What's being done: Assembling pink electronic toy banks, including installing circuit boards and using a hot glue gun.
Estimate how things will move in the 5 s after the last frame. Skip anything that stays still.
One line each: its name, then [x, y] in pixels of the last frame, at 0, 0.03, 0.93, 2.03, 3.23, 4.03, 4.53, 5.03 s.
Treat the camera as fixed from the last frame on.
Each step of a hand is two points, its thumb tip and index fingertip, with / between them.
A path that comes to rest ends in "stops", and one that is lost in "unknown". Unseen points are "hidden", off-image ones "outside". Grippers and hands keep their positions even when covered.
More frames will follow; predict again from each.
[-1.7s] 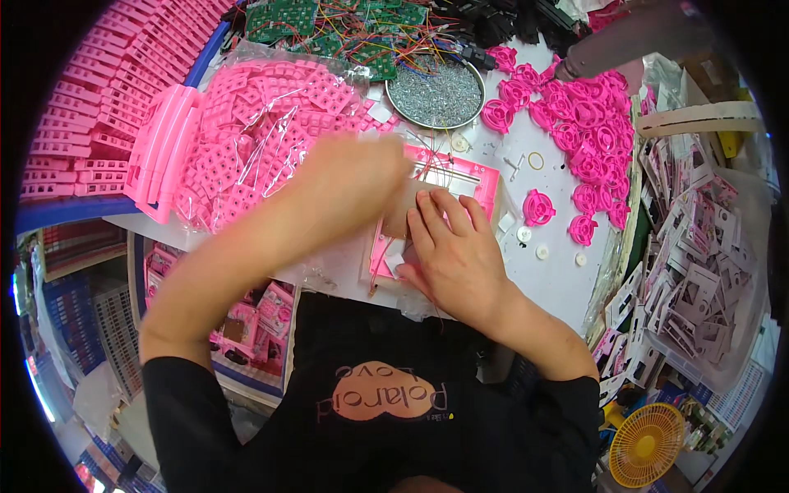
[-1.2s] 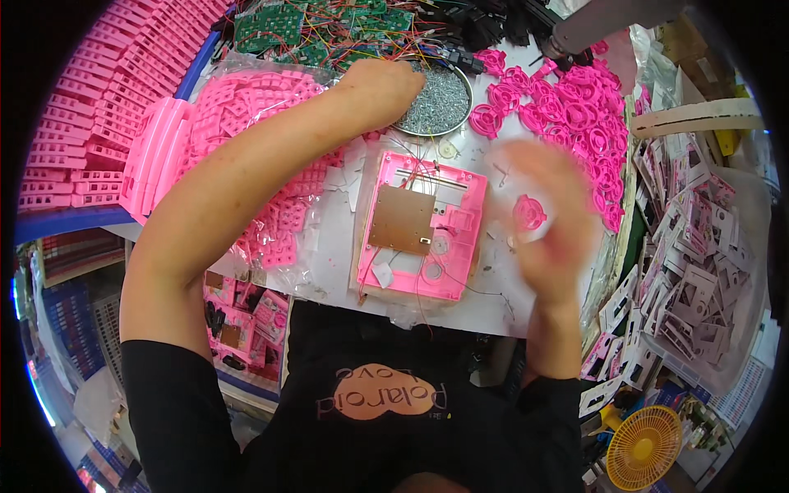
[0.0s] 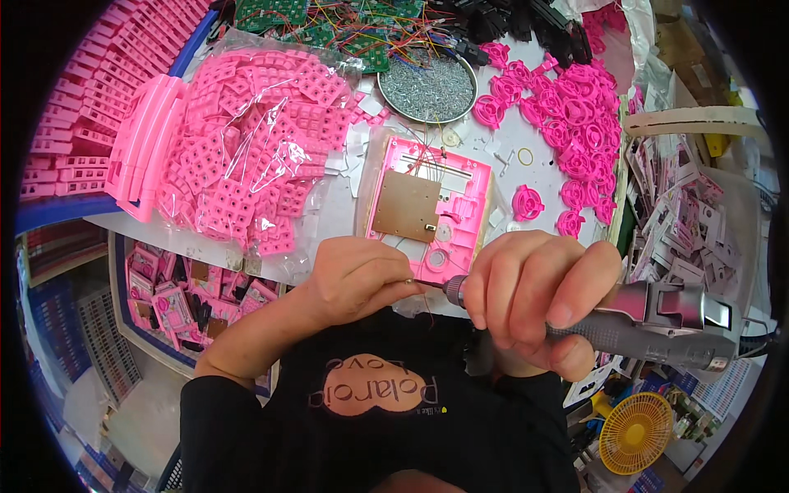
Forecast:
gray electric screwdriver: [616, 320] [616, 320] [577, 232] [582, 258] [511, 162] [512, 173] [536, 257] [520, 250]
left hand: [415, 292]/[411, 272] [416, 292]/[411, 273] [401, 247]/[390, 245] [404, 242]/[408, 234] [362, 186]/[348, 180] [386, 237]/[382, 226] [395, 247]/[390, 231] [377, 233]/[390, 215]
right hand: [554, 377]/[565, 321] [555, 378]/[564, 322] [481, 223]/[500, 191] [498, 280]/[496, 227] [403, 167]/[422, 144] [414, 185]/[426, 154] [456, 269]/[457, 216] [424, 254]/[438, 219]

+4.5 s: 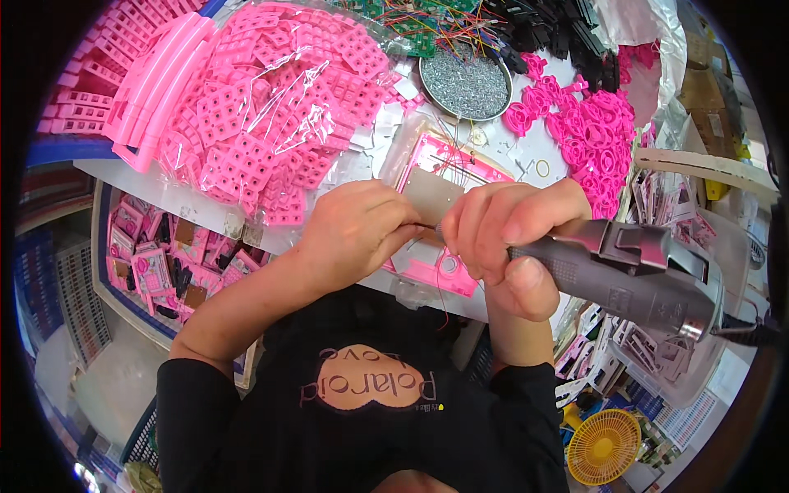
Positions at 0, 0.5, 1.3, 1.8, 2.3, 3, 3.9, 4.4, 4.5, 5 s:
gray electric screwdriver: [598, 271] [567, 261] [618, 260] [666, 120] stops
white adhesive backing paper: hidden hidden hidden [410, 237] [413, 236] [418, 234] hidden hidden hidden [415, 189]
left hand: [412, 236]/[412, 220] [393, 219]/[409, 203] [395, 250]/[404, 228] [401, 227]/[390, 224] [400, 226]/[403, 232] [401, 231]/[401, 231] [407, 236]/[403, 235] [399, 232]/[409, 225] [397, 235]/[408, 228] [396, 205]/[405, 178]
right hand: [523, 272]/[524, 219] [472, 250]/[485, 217] [559, 249]/[572, 190] [494, 232]/[523, 191] [418, 237]/[414, 221] [418, 244]/[424, 229] [408, 264]/[414, 249] [414, 256]/[417, 248] [413, 255]/[416, 248] [411, 273]/[404, 244]

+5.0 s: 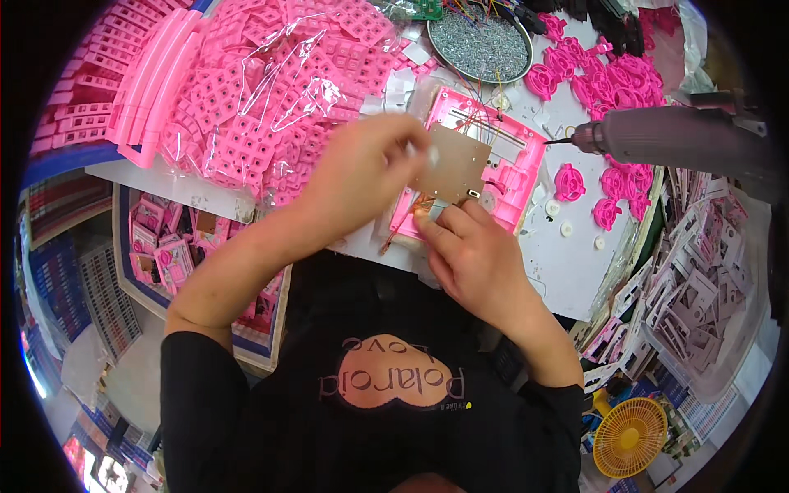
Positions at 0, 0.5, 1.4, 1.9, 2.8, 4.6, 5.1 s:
left hand: [414, 176]/[421, 147] [374, 215]/[369, 215] [419, 176]/[422, 156] [435, 223]/[444, 208] [479, 235]/[505, 194] [442, 261]/[481, 244] [466, 119]/[457, 105]
right hand: [434, 250]/[425, 218] [433, 237]/[433, 205] [436, 248]/[432, 208] [461, 245]/[468, 206] [487, 267]/[496, 260] [479, 129]/[500, 132] [488, 129]/[500, 133]

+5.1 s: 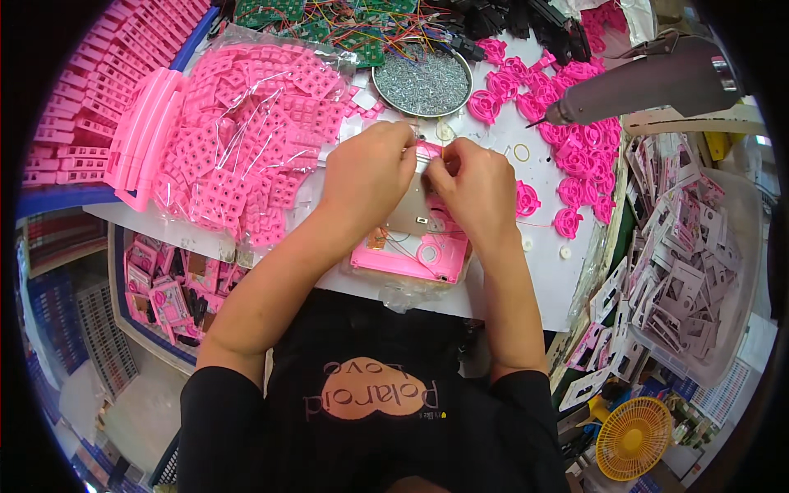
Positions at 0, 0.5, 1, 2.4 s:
left hand: [414, 154]/[405, 143] [389, 148]/[385, 145] [388, 147]/[385, 140] [370, 146]/[367, 136]
right hand: [436, 161]/[449, 163] [439, 164]/[441, 164] [402, 238]/[389, 224] [442, 194]/[431, 172]

